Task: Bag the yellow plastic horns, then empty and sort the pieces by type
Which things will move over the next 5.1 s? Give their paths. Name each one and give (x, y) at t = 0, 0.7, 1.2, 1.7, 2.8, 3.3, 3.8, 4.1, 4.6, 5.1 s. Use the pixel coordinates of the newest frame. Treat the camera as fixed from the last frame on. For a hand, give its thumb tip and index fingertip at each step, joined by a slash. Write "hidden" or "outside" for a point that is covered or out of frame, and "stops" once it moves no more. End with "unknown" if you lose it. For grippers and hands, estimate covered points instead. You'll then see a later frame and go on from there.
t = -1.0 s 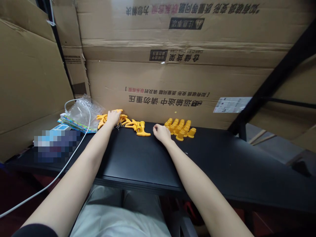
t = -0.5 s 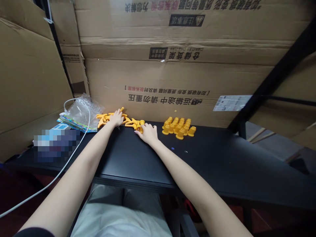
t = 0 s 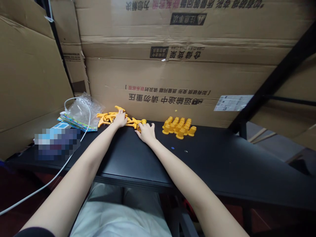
yellow T-shaped plastic horn: (136, 123) (143, 113) (138, 120) (135, 123) (135, 125) stops
yellow plastic horn cup: (143, 122) (147, 122) hidden hidden hidden (155, 122) (162, 131) (161, 131) (165, 128) (165, 128)
left hand: (127, 117)/(125, 114) (129, 121)/(134, 114) (130, 120)/(132, 118) (133, 125)/(135, 121) (133, 130)/(132, 128) (125, 127)/(127, 125) (120, 123)/(119, 116) (121, 126)/(119, 116) (122, 125)/(119, 116) (122, 123)/(120, 117)
right hand: (136, 130)/(138, 126) (144, 122)/(146, 120) (147, 125)/(142, 121) (143, 124)/(141, 123) (143, 125)/(141, 124) (154, 122)/(155, 120) (162, 128)/(165, 123) (161, 128)/(164, 123) (147, 130)/(143, 130) (148, 132)/(142, 131)

